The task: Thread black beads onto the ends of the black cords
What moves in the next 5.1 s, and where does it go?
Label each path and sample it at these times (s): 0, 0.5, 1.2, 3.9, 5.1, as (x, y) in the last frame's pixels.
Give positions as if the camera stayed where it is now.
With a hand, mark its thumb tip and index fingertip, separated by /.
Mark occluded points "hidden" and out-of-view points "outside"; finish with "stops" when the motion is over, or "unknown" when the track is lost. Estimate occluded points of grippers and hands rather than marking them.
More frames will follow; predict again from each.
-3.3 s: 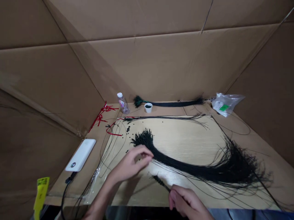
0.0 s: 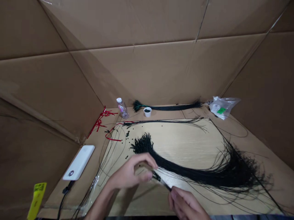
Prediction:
small bunch of beaded black cords: (164, 184) (181, 170) (175, 147) outside (174, 151)
left hand: (153, 171)/(155, 169) (151, 143)/(153, 146) (152, 144)/(153, 148) outside (158, 154)/(158, 156)
right hand: (173, 187)/(170, 206) (186, 175)/(182, 190) (175, 151)/(171, 161) unknown

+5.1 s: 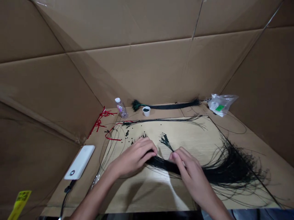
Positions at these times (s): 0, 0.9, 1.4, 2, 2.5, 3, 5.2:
small bunch of beaded black cords: (171, 149) (159, 198) (119, 210) (151, 198) (173, 172) (176, 149) (157, 217)
left hand: (156, 152)/(156, 155) (152, 200)/(150, 204) (119, 210)/(109, 215) (144, 204)/(146, 202) (147, 139)/(150, 141) (149, 142)/(149, 145) outside
right hand: (173, 154)/(171, 166) (168, 197)/(170, 217) unknown

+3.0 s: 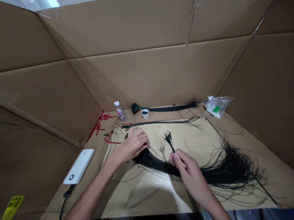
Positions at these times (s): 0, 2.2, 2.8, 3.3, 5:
small bunch of beaded black cords: (174, 150) (156, 219) (169, 173) (156, 159) outside
left hand: (148, 145)/(148, 148) outside (140, 145)/(138, 145) (136, 153)/(133, 152) outside

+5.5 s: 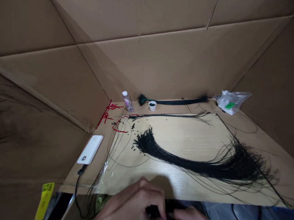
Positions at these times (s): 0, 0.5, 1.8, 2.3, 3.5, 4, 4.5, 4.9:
small bunch of beaded black cords: (163, 214) hidden (159, 167) (161, 173) (142, 191) (179, 166) (164, 113) (163, 114)
left hand: outside (153, 151)/(157, 150) (160, 171)/(158, 173) (153, 175)/(153, 177) (116, 179)/(110, 185) (112, 144)/(108, 147) (132, 116)/(130, 116) (133, 115)/(133, 117)

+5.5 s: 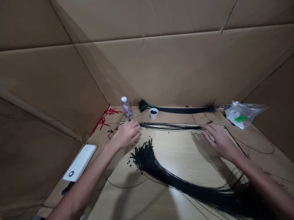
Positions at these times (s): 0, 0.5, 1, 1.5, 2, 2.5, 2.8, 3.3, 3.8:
few thin beaded black cords: hidden hidden (156, 154) (162, 191) (163, 188) (160, 184) (166, 190) outside outside
left hand: (141, 133)/(142, 133) (152, 151)/(153, 153) (155, 157)/(156, 152) (157, 192)/(157, 195) (154, 185)/(154, 181) (151, 178)/(151, 168) (156, 198)/(164, 178) outside outside
right hand: (201, 133)/(197, 129) (165, 163)/(162, 164) (159, 157)/(154, 157) (165, 189)/(165, 201) (170, 190)/(169, 203) (168, 189)/(165, 199) (170, 191)/(168, 202) outside outside

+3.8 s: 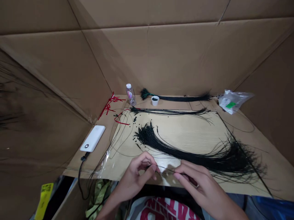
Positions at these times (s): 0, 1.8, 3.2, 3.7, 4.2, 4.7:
few thin beaded black cords: (167, 169) (163, 187) (153, 181) (149, 184) (173, 180) (182, 151)
left hand: (157, 164)/(154, 168) (160, 193)/(162, 194) (145, 183)/(148, 181) (149, 189)/(153, 190) (165, 183)/(169, 184) (157, 129)/(157, 132)

